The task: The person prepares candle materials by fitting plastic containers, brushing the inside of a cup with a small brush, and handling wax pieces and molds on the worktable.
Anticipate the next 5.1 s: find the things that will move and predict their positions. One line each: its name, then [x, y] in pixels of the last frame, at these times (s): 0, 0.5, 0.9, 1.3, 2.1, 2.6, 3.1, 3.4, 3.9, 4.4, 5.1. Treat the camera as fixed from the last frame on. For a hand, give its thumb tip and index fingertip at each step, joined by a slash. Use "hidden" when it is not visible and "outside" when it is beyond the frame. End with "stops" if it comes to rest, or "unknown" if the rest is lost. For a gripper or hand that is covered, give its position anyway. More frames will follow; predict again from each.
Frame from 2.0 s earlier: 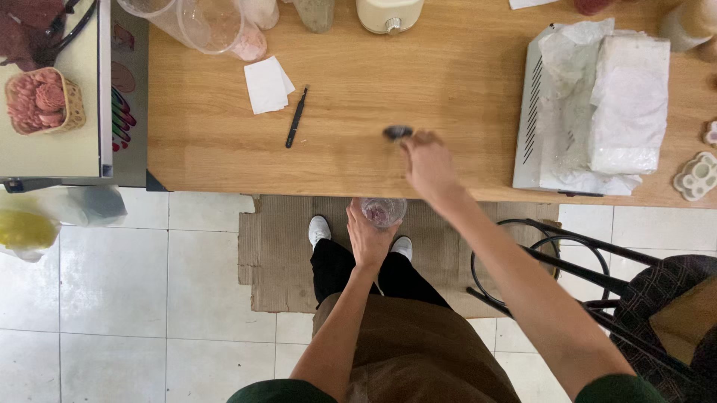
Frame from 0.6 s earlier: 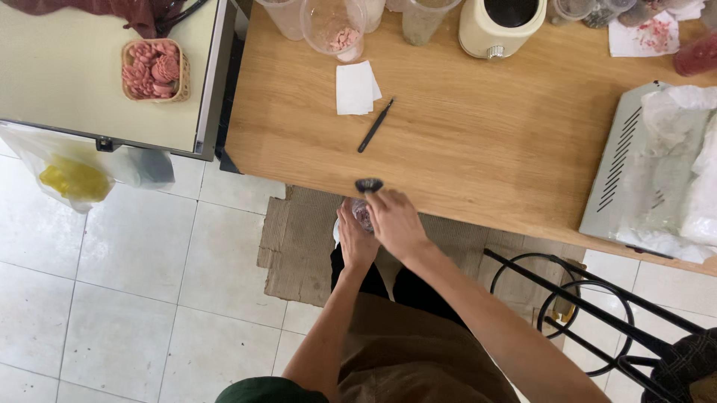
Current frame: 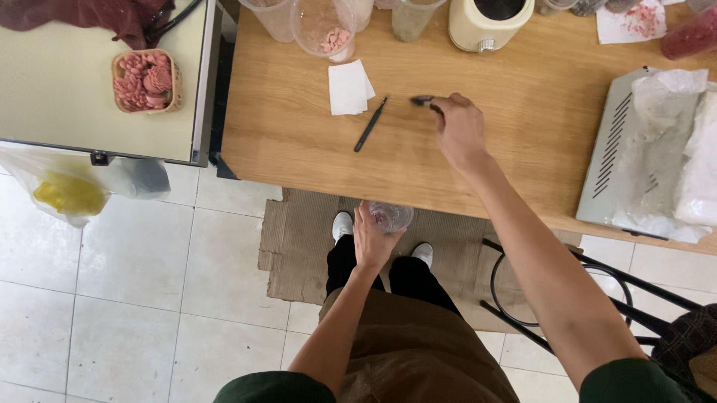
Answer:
clear plastic cup with pink wax scraps: [390, 216] [395, 216] [404, 216] [407, 215] [411, 222] [476, 178] [527, 95] [554, 57] [650, 49] [684, 21] outside
small black-handled brush: [429, 104] [405, 214] [417, 203] [442, 169] [457, 224] [503, 187] [597, 121] outside outside outside outside
grey-white box appliance topped with tissues: [655, 154] [655, 154] [655, 154] [655, 154] [655, 154] [655, 154] [655, 154] [655, 154] [650, 116] [630, 74] [630, 74]
left hand: [404, 230]/[367, 196] [409, 224]/[378, 196] [418, 231]/[384, 200] [421, 229]/[384, 197] [422, 250]/[395, 196] [473, 210]/[467, 139] [525, 136]/[517, 66] [565, 92]/[539, 21] [654, 88]/[639, 6] [683, 70]/outside outside
right hand: [432, 115]/[429, 109] [413, 226]/[412, 216] [428, 210]/[426, 204] [442, 184]/[441, 181] [475, 230]/[465, 221] [531, 204]/[513, 197] [607, 146]/[596, 142] outside [712, 168]/[708, 163] outside outside

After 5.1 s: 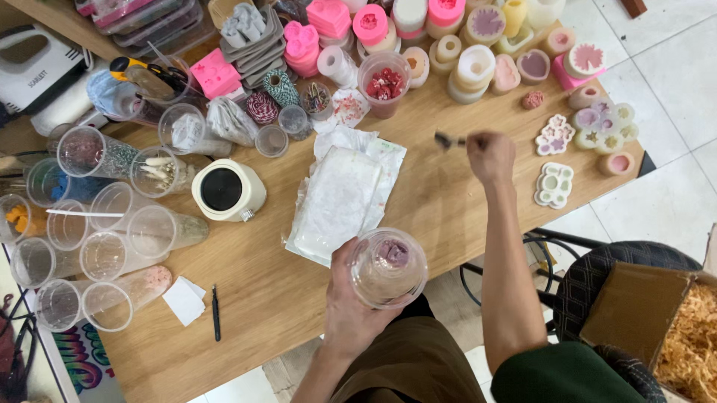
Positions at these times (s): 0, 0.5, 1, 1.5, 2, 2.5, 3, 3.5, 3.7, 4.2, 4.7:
clear plastic cup with pink wax scraps: [388, 266] [421, 249] [424, 242] [424, 238] [424, 241] [421, 240] [431, 238] [422, 244] [421, 243] [419, 240] [419, 246]
small black-handled brush: [455, 141] [443, 161] [464, 131] [521, 111] [540, 114] [525, 130] [464, 182] [444, 132] [456, 197] [464, 191] [521, 155]
left hand: [408, 296]/[351, 237] [438, 275]/[397, 223] [440, 269]/[401, 214] [440, 268]/[400, 212] [439, 270]/[401, 214] [435, 268]/[399, 211] [444, 266]/[410, 210] [436, 272]/[400, 216] [431, 268]/[399, 214] [433, 270]/[397, 214] [434, 275]/[398, 220]
right hand: [466, 139]/[468, 139] [462, 155]/[456, 154] [473, 138]/[469, 136] [523, 122]/[521, 128] [547, 123]/[544, 126] [536, 138]/[533, 141] [478, 182]/[472, 178] [455, 140]/[450, 138] [468, 181]/[461, 182] [484, 187]/[475, 186] [531, 164]/[529, 169]

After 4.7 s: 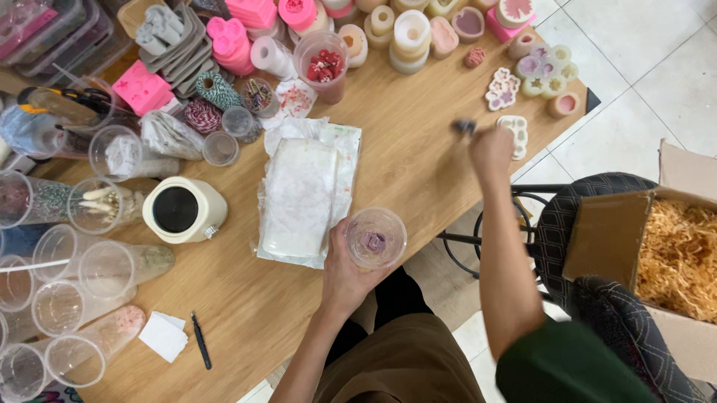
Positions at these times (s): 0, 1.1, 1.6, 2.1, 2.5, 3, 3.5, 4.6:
clear plastic cup with pink wax scraps: [375, 238] [372, 242] [372, 235] [370, 232] [372, 233] [375, 237] [382, 249] [409, 276]
small black-handled brush: [468, 129] [459, 89] [494, 93] [490, 120] [513, 121] [488, 137] [483, 142] [412, 266]
left hand: [395, 265]/[350, 216] [388, 269]/[345, 218] [388, 263]/[345, 212] [386, 261]/[343, 210] [387, 261]/[343, 209] [390, 264]/[349, 213] [401, 273]/[352, 229] [426, 282]/[393, 263]
right hand: [479, 136]/[479, 142] [468, 97]/[465, 95] [505, 96]/[508, 98] [506, 135]/[501, 124] [520, 126]/[519, 121] [493, 148]/[493, 137] [481, 156]/[480, 142] [426, 282]/[421, 273]

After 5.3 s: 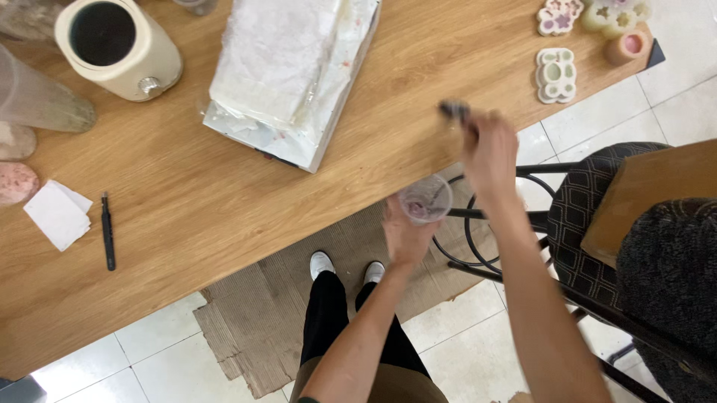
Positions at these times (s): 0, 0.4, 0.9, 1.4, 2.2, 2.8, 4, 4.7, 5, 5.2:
clear plastic cup with pink wax scraps: [425, 199] [428, 186] [432, 186] [376, 218] [357, 218] [339, 226] [316, 261] [254, 283] [248, 296] [243, 299]
small black-handled brush: [460, 116] [455, 157] [440, 196] [395, 144] [400, 159] [345, 154] [313, 271] [206, 206] [223, 318] [224, 316]
left hand: [441, 216]/[400, 184] [446, 199]/[402, 172] [451, 201]/[407, 174] [401, 227]/[353, 206] [378, 226]/[328, 206] [363, 232]/[312, 217] [339, 270]/[286, 254] [278, 287]/[221, 282] [267, 298]/[216, 293] [262, 304]/[212, 297]
right hand: [468, 128]/[466, 121] [464, 167]/[465, 154] [457, 201]/[452, 190] [405, 159]/[401, 146] [401, 172]/[402, 162] [354, 173]/[352, 159] [329, 277]/[324, 267] [217, 217]/[220, 212] [235, 319]/[234, 312] [235, 321]/[235, 314]

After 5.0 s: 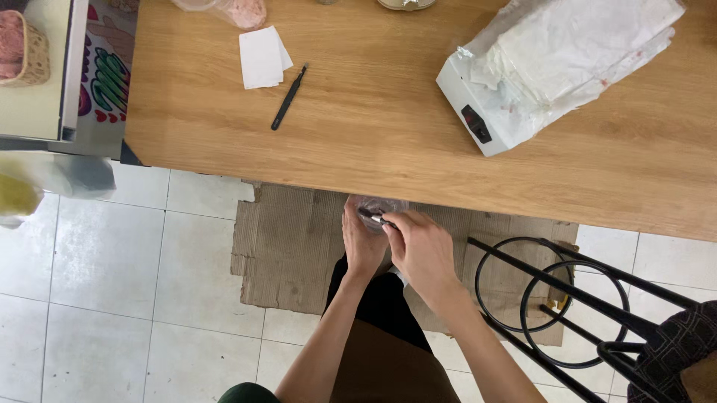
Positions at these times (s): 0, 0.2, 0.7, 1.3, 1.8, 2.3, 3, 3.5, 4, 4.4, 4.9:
clear plastic cup with pink wax scraps: [381, 213] [377, 213] [377, 215] [351, 215] [321, 221] [246, 217] [232, 205] [254, 210] [270, 207] [275, 207] [279, 208]
small black-handled brush: [378, 218] [379, 218] [401, 182] [366, 143] [313, 237] [240, 184] [203, 199] [250, 164] [332, 160] [326, 103] [318, 88]
left hand: [396, 224]/[355, 193] [391, 228]/[351, 194] [397, 226]/[349, 194] [372, 230]/[324, 200] [333, 233]/[292, 209] [269, 223]/[224, 204] [247, 208]/[214, 188] [269, 220]/[232, 189] [286, 215]/[255, 178] [291, 215]/[262, 180] [295, 215]/[265, 180]
right hand: [389, 226]/[388, 219] [388, 228]/[388, 221] [400, 201]/[400, 192] [371, 165]/[371, 154] [318, 244]/[314, 233] [238, 205]/[243, 193] [210, 216]/[210, 205] [259, 179]/[257, 167] [336, 173]/[341, 159] [336, 100]/[342, 102] [326, 84]/[326, 81]

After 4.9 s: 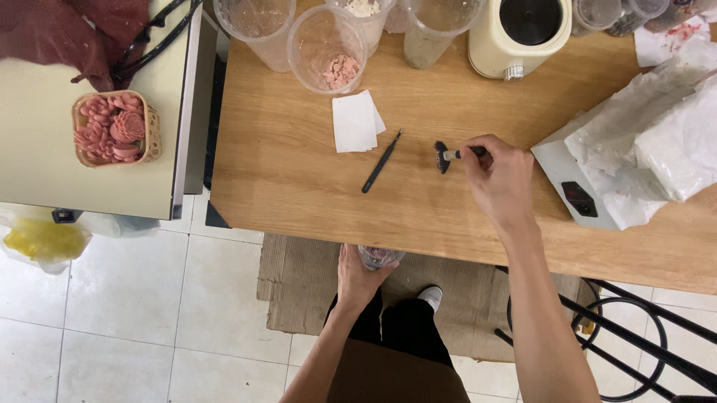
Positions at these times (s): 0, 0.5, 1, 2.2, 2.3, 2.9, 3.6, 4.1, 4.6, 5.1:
clear plastic cup with pink wax scraps: [380, 256] [382, 256] [406, 264] [419, 263] [419, 264] [422, 264] [414, 266] [384, 264] [396, 262] [399, 262]
small black-handled brush: [457, 154] [449, 187] [493, 177] [513, 188] [518, 196] [514, 183] [520, 199] [527, 209] stops
black tweezers: [381, 163] [381, 163] [381, 163] [381, 163] [381, 163] [381, 163] [381, 163] [388, 156] [460, 202] [449, 203]
left hand: [397, 264]/[363, 227] [400, 265]/[364, 227] [422, 272]/[383, 232] [436, 279]/[394, 240] [436, 279]/[395, 240] [440, 282]/[400, 243] [432, 283]/[391, 247] [405, 280]/[361, 248] [414, 279]/[373, 246] [418, 280]/[379, 246]
right hand: [469, 153]/[466, 148] [460, 197]/[456, 188] [500, 164]/[502, 171] [528, 184]/[530, 188] [538, 188]/[539, 192] [523, 198]/[527, 189] [507, 207]/[510, 202] [385, 155]/[401, 157] [461, 204]/[456, 208] [451, 204]/[448, 208]

